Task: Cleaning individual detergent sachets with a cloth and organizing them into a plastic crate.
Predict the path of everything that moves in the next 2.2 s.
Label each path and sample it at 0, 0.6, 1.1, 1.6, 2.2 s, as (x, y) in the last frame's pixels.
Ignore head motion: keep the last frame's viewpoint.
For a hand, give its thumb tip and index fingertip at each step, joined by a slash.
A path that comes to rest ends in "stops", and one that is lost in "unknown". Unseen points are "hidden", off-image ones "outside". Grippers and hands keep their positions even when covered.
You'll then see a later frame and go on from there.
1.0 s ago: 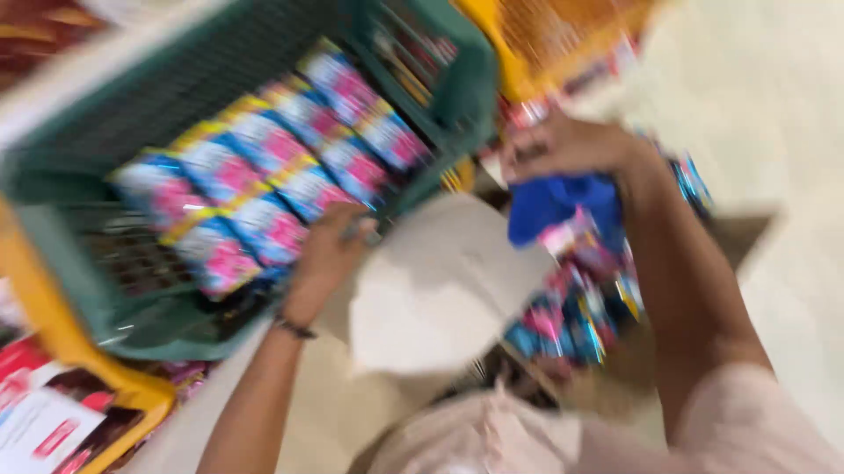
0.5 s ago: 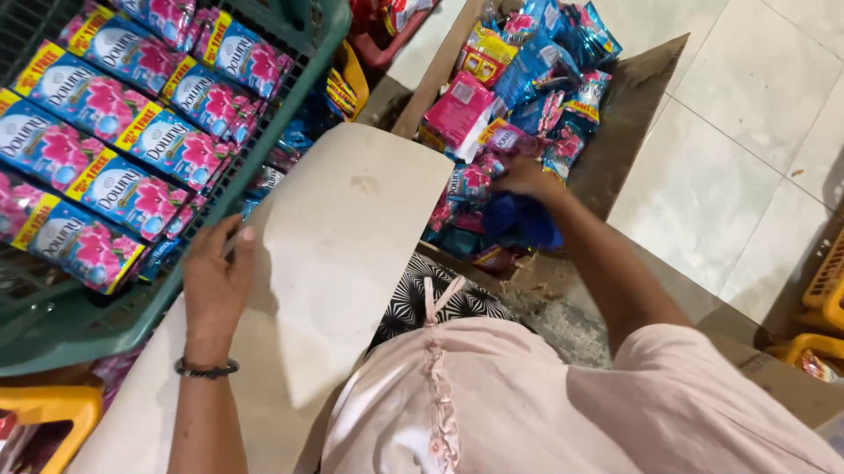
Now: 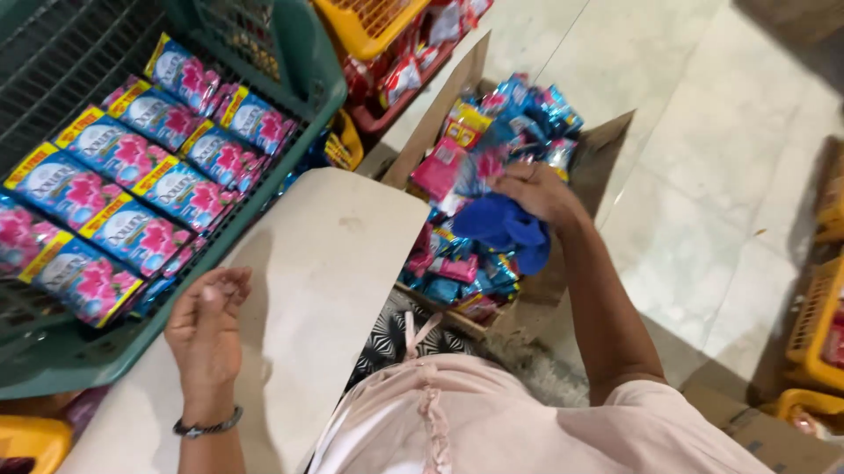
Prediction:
blue cloth: (504, 229) (331, 294) (237, 300) (231, 270) (231, 270)
blue and pink Downy sachet: (480, 171) (234, 330) (243, 346) (245, 341) (250, 346)
left hand: (209, 291)/(222, 273) (174, 360)/(213, 316) (183, 358)/(212, 319) (158, 371)/(217, 305) (177, 360)/(223, 306)
right hand: (495, 184)/(506, 198) (280, 266)/(272, 265) (208, 361)/(181, 327) (185, 298)/(170, 283) (220, 330)/(188, 325)

